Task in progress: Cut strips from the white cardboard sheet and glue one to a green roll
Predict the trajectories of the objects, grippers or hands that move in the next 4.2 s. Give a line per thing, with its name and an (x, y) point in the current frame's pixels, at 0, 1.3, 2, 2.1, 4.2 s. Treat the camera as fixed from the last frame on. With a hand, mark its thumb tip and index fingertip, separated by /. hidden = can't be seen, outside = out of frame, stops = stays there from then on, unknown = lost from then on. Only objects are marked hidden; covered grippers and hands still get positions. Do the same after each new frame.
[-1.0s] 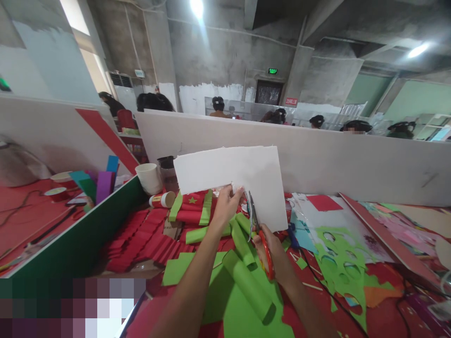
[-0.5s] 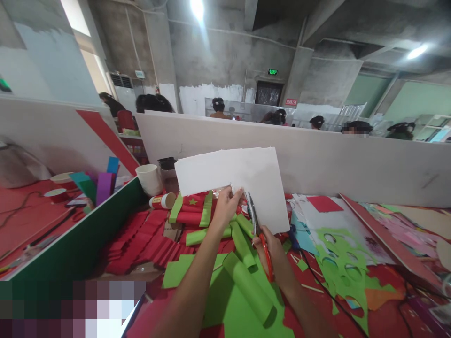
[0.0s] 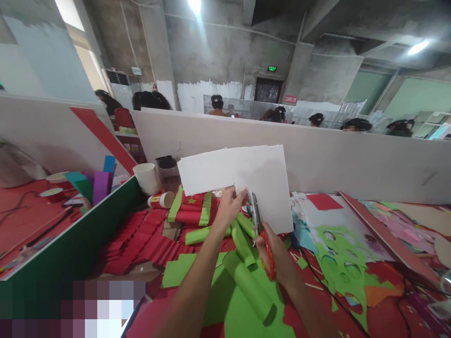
white cardboard sheet: (247, 171) (247, 172) (248, 172) (247, 172) (255, 174)
right hand: (254, 237)/(256, 239) (260, 235)/(258, 221) (258, 235)/(256, 227) (257, 234)/(255, 228) unknown

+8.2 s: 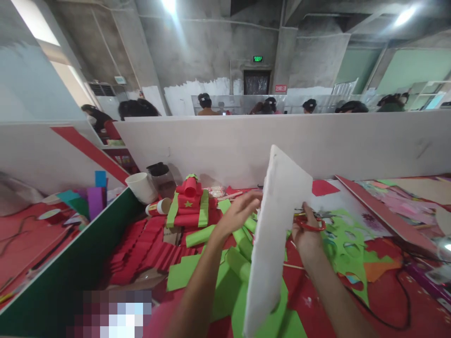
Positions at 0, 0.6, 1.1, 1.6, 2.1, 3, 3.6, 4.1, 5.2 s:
white cardboard sheet: (276, 211) (241, 199) (236, 195) (243, 196) (244, 199) (245, 197) (247, 195) (224, 185) (232, 197)
red and yellow handled scissors: (307, 222) (301, 212) (273, 224) (275, 223) (275, 224) (275, 222) (277, 220) (286, 232) (298, 260)
thin white cardboard strip: hidden (281, 187) (275, 182) (284, 187) (284, 190) (289, 188) (292, 186) (254, 177) hidden
left hand: (259, 203)/(262, 198) (228, 190)/(228, 183) (221, 187)/(221, 179) (229, 189)/(229, 181) (231, 190)/(231, 183) (230, 190)/(231, 183) (231, 190)/(232, 182) (207, 183)/(206, 178) (210, 191)/(212, 183)
right hand: (303, 205)/(306, 209) (296, 203)/(295, 206) (268, 222)/(260, 221) (270, 220)/(262, 219) (267, 220)/(266, 228) (265, 220)/(260, 210) (265, 216)/(262, 217) (271, 228)/(276, 230) (264, 213)/(263, 201)

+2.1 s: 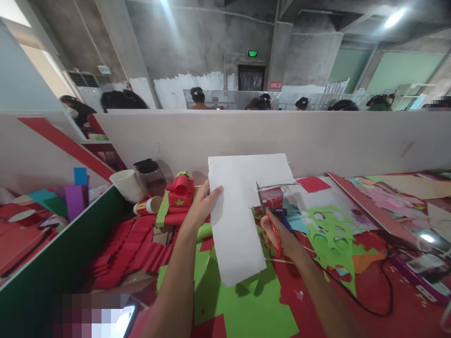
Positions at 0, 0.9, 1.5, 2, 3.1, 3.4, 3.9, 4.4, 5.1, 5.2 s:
white cardboard sheet: (237, 196) (239, 194) (240, 193) (217, 183) (225, 195) (229, 195) (214, 192) (216, 194) (207, 188) (205, 186)
red and yellow handled scissors: (269, 221) (269, 219) (270, 218) (279, 228) (291, 255) stops
thin white cardboard strip: (278, 187) (283, 185) (286, 183) (248, 174) hidden hidden (255, 198) (287, 198) (287, 216) (289, 220)
left hand: (224, 188)/(224, 180) (223, 188)/(224, 180) (224, 187)/(225, 179) (199, 181)/(198, 175) (202, 189)/(205, 181) (207, 191)/(210, 182) (193, 188)/(193, 181) (200, 191)/(198, 182) (192, 185)/(187, 180) (190, 185)/(184, 179)
right hand: (260, 217)/(260, 225) (259, 217)/(254, 207) (259, 213)/(256, 214) (265, 225)/(269, 227) (258, 211)/(257, 198) (247, 204)/(250, 220) (263, 205)/(257, 204) (285, 201)/(282, 198) (282, 200)/(279, 194) (280, 203)/(277, 199)

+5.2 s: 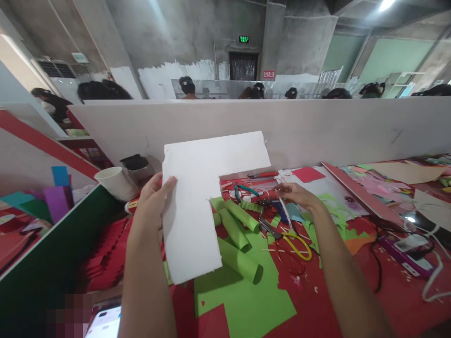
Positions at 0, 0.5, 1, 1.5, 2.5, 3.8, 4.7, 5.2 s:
white cardboard sheet: (198, 180) (199, 180) (224, 196) (232, 169) (243, 155) (249, 136) (271, 127) (273, 117)
thin white cardboard strip: (285, 210) (281, 224) hidden hidden hidden hidden hidden hidden
left hand: (182, 180)/(176, 175) (180, 179)/(176, 174) (206, 192)/(208, 183) (180, 177)/(191, 175) (191, 176)/(185, 173) (238, 202)/(238, 194) (223, 194)/(224, 195) (217, 216)/(220, 208)
right hand: (276, 195)/(273, 191) (270, 216)/(267, 211) (293, 167)/(276, 175) (299, 167)/(296, 164) (274, 192)/(270, 178) (264, 181)/(266, 169) (289, 167)/(287, 165) (288, 169)/(289, 169)

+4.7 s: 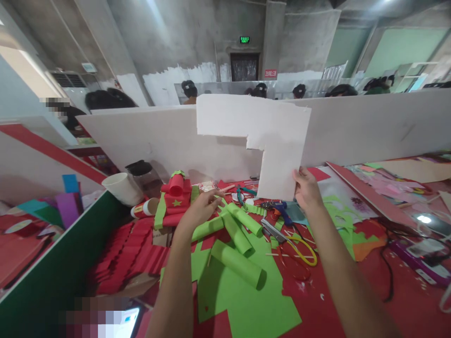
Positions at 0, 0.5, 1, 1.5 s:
white cardboard sheet: (271, 130) (273, 119) (263, 130) (263, 133)
left hand: (225, 199)/(226, 199) (219, 220)/(222, 212) unknown
right hand: (291, 170)/(289, 167) (290, 171)/(291, 171) (280, 180)/(282, 176) (283, 178)/(286, 176)

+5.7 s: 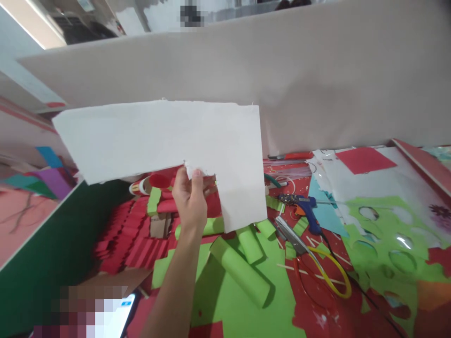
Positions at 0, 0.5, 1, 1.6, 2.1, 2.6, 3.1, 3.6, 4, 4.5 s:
white cardboard sheet: (208, 146) (211, 153) (193, 150) (212, 156) (215, 152) (207, 144) (246, 165) (316, 169) (313, 183) (296, 190)
grey utility knife: (290, 235) (290, 235) (290, 235) (290, 235) (291, 244) (304, 216) (325, 170) (398, 167) (368, 186) (328, 188)
left hand: (201, 171)/(199, 170) (193, 169)/(194, 169) (182, 170)/(184, 170) (197, 173)/(199, 174) (198, 173)/(200, 175) (189, 172)/(192, 174) (228, 182)/(224, 186) (201, 265)/(201, 260) (201, 256)/(205, 256) (204, 249)/(208, 252)

